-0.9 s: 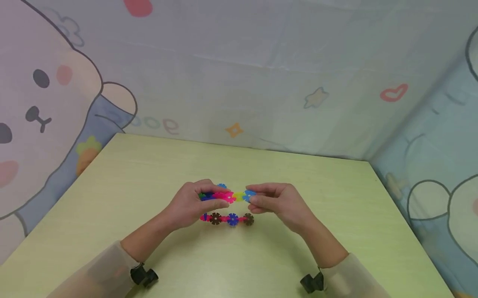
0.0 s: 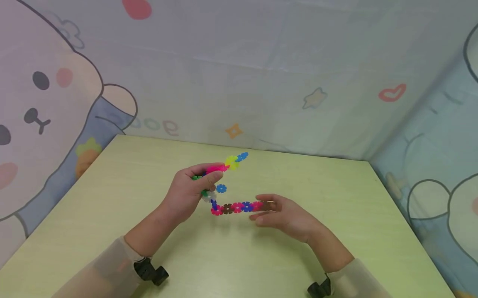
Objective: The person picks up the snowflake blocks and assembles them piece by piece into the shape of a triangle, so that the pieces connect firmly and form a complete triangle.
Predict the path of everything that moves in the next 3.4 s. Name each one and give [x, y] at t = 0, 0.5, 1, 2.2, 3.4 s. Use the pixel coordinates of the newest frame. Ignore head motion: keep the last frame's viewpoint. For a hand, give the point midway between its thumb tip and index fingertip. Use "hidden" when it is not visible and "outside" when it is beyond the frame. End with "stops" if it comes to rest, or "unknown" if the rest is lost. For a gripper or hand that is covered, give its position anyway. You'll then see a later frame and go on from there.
multicolored snowflake block assembly: [227, 190] [234, 184] [242, 189] [241, 185] [240, 180]
right hand: [254, 204] [246, 196] [252, 193] [254, 188] [252, 184]

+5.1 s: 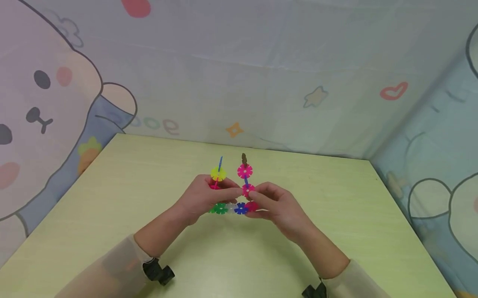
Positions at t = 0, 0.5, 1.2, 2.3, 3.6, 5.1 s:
multicolored snowflake block assembly: [232, 190] [228, 184] [229, 188] [231, 196] [221, 194] [247, 209]
left hand: [239, 188] [236, 183] [238, 187] [235, 180] [225, 181] [253, 198]
right hand: [247, 192] [247, 194] [244, 197] [245, 206] [241, 186] [267, 167]

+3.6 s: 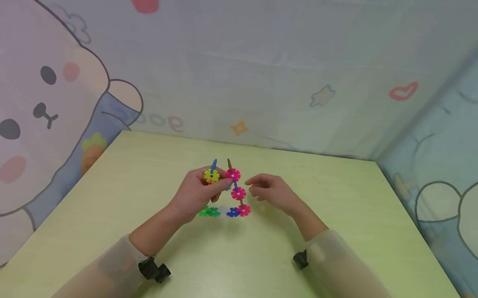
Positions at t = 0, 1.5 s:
multicolored snowflake block assembly: [226, 193] [252, 209]
left hand: [230, 180] [258, 198]
right hand: [246, 185] [273, 167]

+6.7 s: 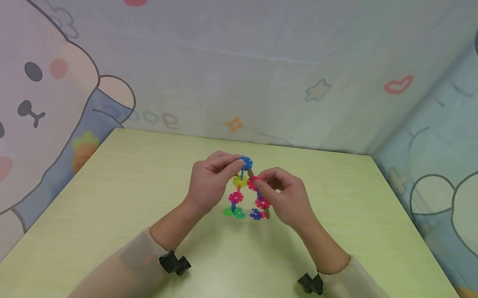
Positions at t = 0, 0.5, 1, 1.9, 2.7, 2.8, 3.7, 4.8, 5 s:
multicolored snowflake block assembly: [247, 197] [245, 201] [244, 200] [246, 198] [248, 195] [248, 193] [252, 189] [237, 174] [236, 173]
light blue snowflake block: [245, 164] [245, 166] [245, 165] [242, 160] [245, 162] [246, 160] [243, 152] [217, 139] [216, 137]
left hand: [241, 161] [241, 162] [242, 163] [239, 159] [243, 162] [245, 162] [259, 183] [244, 170] [244, 169]
right hand: [253, 180] [250, 181] [250, 181] [247, 171] [249, 170] [250, 168] [248, 162] [256, 190] [256, 190]

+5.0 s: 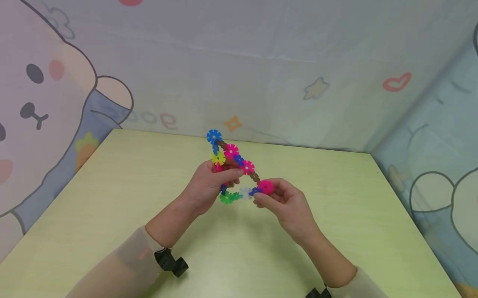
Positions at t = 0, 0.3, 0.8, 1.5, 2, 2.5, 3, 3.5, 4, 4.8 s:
multicolored snowflake block assembly: [235, 172] [235, 172] [234, 172] [237, 173] [237, 175] [239, 175] [242, 180] [241, 179] [241, 179] [247, 183]
light blue snowflake block: [214, 137] [214, 137] [214, 138] [217, 139] [218, 141] [227, 139] [236, 143] [235, 142] [236, 143] [246, 148]
left hand: [242, 168] [241, 168] [242, 169] [247, 171] [249, 173] [250, 176] [252, 180] [249, 181] [250, 182] [244, 168]
right hand: [254, 189] [254, 187] [260, 183] [260, 183] [261, 185] [260, 186] [259, 194] [259, 194] [258, 193] [263, 195]

